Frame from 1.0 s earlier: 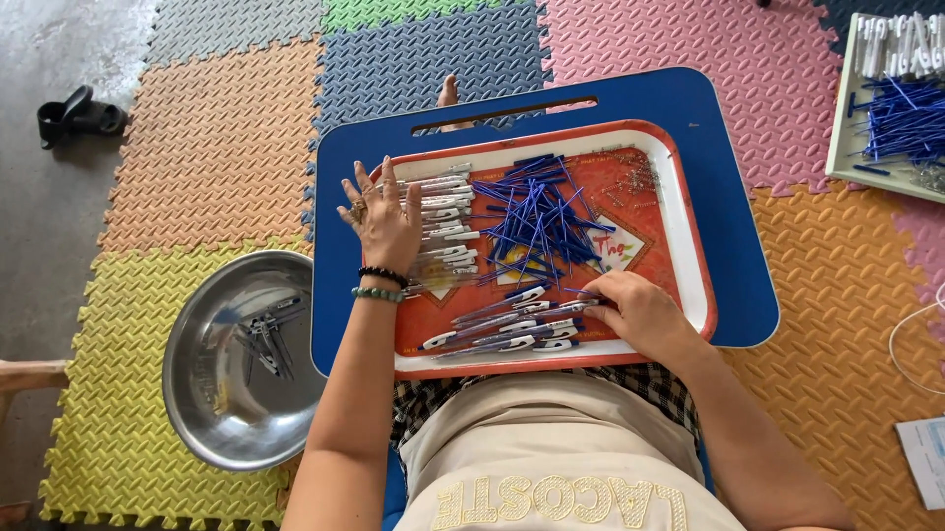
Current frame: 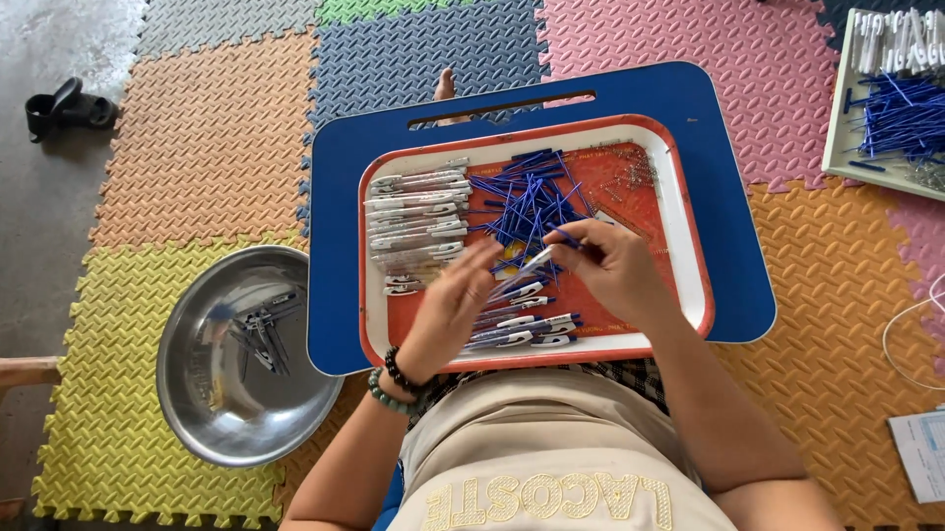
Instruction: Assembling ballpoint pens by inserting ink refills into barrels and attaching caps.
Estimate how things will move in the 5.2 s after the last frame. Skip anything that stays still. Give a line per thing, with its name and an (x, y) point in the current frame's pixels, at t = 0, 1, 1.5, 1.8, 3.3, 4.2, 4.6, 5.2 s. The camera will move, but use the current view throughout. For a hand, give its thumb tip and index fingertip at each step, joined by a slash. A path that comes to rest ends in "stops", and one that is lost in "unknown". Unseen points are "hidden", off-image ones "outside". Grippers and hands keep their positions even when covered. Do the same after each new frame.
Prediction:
clear pen barrel with white clip: (521, 271) (509, 317) (477, 313) (474, 317) (508, 323) (506, 327) (508, 341) (498, 361)
blue ink refill: hidden (553, 264) (656, 278) (640, 279) (560, 309) hidden hidden hidden
blue ink refill: hidden hidden hidden hidden hidden hidden (509, 327) (536, 250)
left hand: (489, 275)/(499, 240) (503, 318)/(513, 282) (472, 315)/(478, 282) (468, 317)/(472, 286) (503, 326)/(503, 285) (503, 326)/(500, 290) (504, 339)/(508, 302) (498, 358)/(504, 304)
right hand: (555, 251)/(552, 242) (533, 277)/(533, 269) (660, 286)/(652, 280) (641, 288)/(650, 278) (514, 312)/(521, 308) (529, 265)/(539, 227) (514, 259)/(513, 274) (567, 196)/(559, 207)

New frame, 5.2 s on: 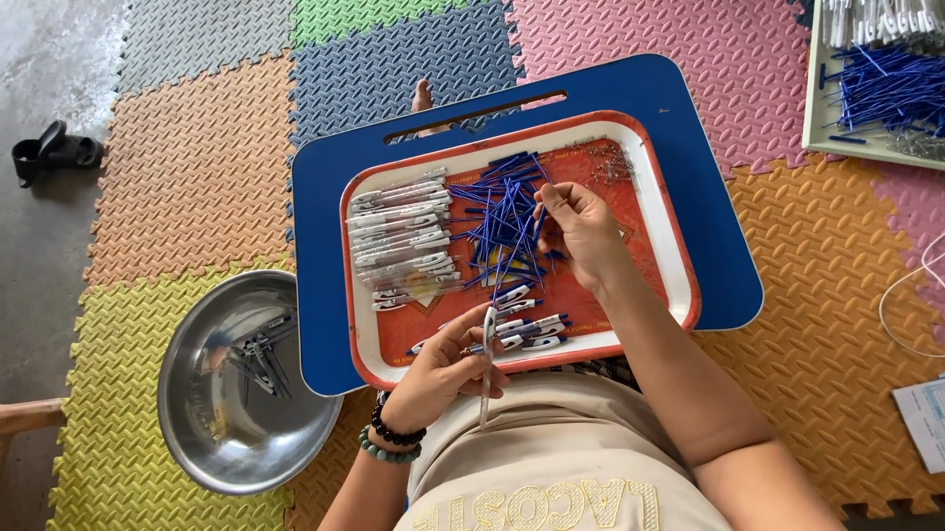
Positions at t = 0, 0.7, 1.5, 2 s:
clear pen barrel with white clip: (486, 363) (454, 364) (381, 259) (381, 253)
blue ink refill: (518, 248) (506, 260) (622, 115) (623, 127)
left hand: (486, 359)/(490, 304) (461, 337)/(472, 318) (380, 264)/(391, 250) (458, 312)/(464, 303)
right hand: (545, 192)/(538, 203) (500, 261)/(494, 272) (603, 124)/(607, 129) (599, 144)/(599, 157)

